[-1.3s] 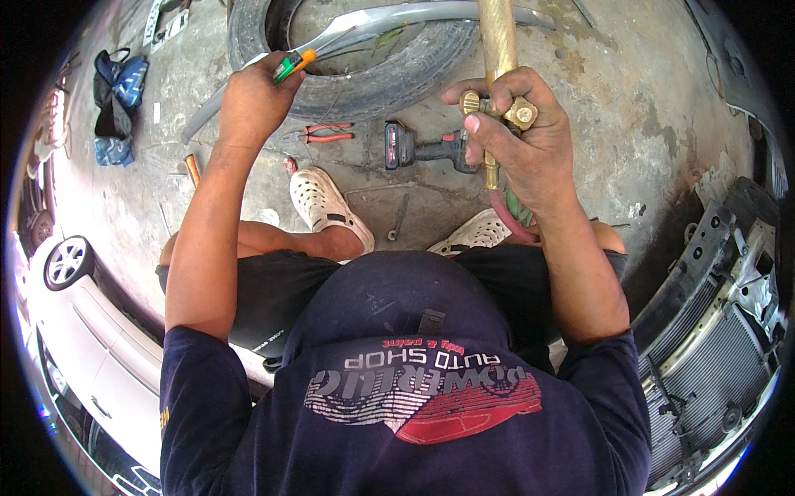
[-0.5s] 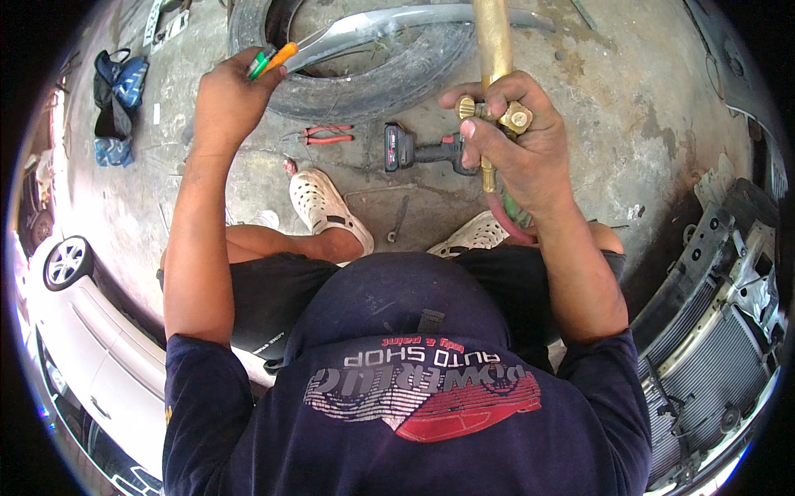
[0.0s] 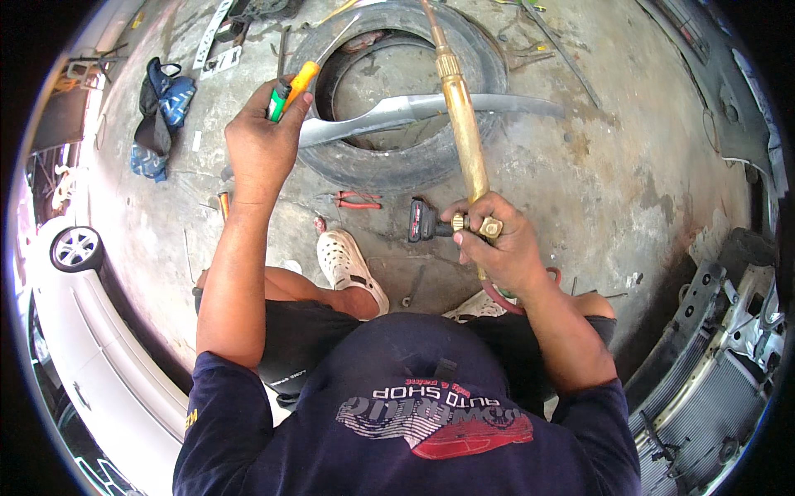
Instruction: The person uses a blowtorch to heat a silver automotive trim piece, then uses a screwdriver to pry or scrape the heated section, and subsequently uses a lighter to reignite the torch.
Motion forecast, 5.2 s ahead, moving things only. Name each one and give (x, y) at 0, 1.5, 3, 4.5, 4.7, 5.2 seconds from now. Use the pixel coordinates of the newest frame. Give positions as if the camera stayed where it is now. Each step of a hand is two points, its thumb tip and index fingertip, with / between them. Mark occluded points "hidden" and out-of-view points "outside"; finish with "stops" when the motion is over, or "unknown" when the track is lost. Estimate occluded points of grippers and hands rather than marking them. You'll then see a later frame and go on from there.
brass gas blowtorch: (467, 143) (447, 156) (445, 155) (531, 207) stops
yellow-handled screwdriver: (312, 68) (308, 71) (307, 68) (505, 162) (538, 148) (541, 126)
green lighter: (277, 103) (274, 107) (272, 107) (423, 185) (408, 224) (409, 279)
left hand: (310, 97)/(292, 82) (307, 99)/(289, 82) (307, 96)/(286, 85) (455, 201)/(444, 186) (416, 227)/(408, 209) (389, 135)/(387, 96)
right hand: (459, 237)/(473, 226) (449, 247)/(462, 236) (448, 247)/(463, 237) (486, 176)/(480, 172) (527, 159)/(522, 159) (557, 142)/(566, 122)

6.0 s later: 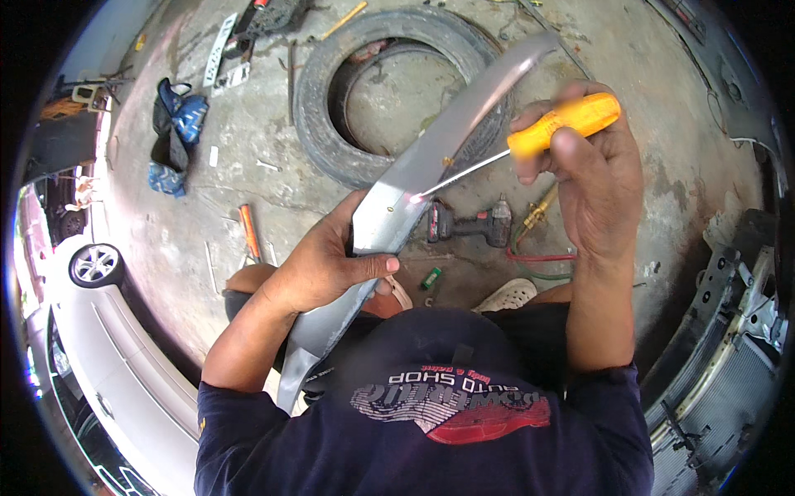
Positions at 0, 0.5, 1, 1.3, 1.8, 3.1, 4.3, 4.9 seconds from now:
yellow-handled screwdriver: (522, 145) (514, 142) (501, 146) (500, 146) (497, 148) (503, 144) (499, 146) (495, 145)
left hand: (402, 266)/(394, 197) (408, 240)/(398, 168) (410, 239)/(398, 161) (414, 240)/(399, 161) (413, 241)/(399, 162) (408, 241)/(396, 164) stops
right hand: (567, 131)/(562, 93) (550, 131)/(555, 97) (532, 132)/(539, 101) (530, 134)/(539, 101) (525, 136)/(537, 101) (534, 133)/(546, 97) (532, 134)/(544, 96) (526, 134)/(538, 95)

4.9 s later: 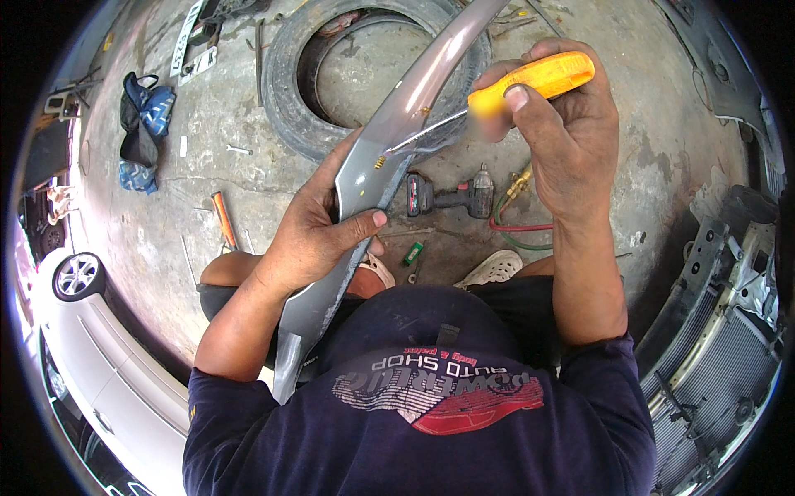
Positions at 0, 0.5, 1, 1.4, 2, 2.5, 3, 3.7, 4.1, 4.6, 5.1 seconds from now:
yellow-handled screwdriver: (481, 103) (483, 99) (481, 99) (480, 98) (486, 94) (482, 96) (478, 96) (485, 89) (483, 89) (495, 82) (488, 84)

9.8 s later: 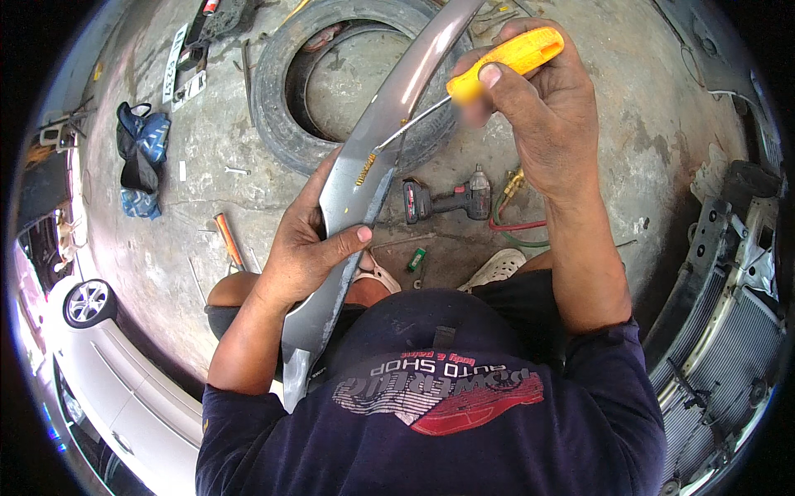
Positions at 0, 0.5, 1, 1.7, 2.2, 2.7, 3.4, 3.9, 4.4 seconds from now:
yellow-handled screwdriver: (460, 88) (467, 82) (464, 84) (476, 79) (469, 82) stops
right hand: (488, 68)/(495, 36) (500, 56)/(512, 27) (494, 62)/(507, 34) (504, 57)/(520, 28) (499, 60)/(515, 31) (492, 64)/(507, 35) stops

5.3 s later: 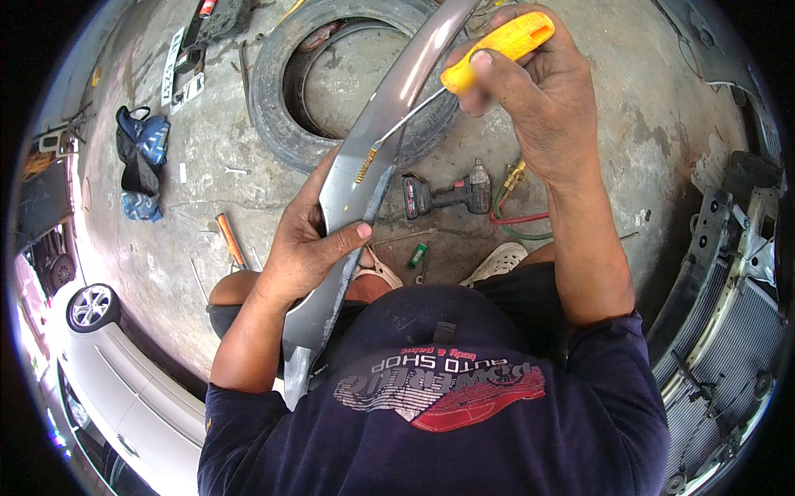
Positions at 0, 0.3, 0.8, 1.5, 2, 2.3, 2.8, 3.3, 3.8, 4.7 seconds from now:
yellow-handled screwdriver: (453, 79) (468, 67) (463, 73) (476, 67) (466, 70) (466, 70) (480, 63) (468, 66) stops
right hand: (480, 53)/(494, 29) (501, 40)/(514, 20) (490, 47)/(502, 29) (501, 42)/(514, 22) (495, 44)/(508, 26) (491, 44)/(504, 29) (509, 37)/(521, 23) (496, 40)/(512, 27) stops

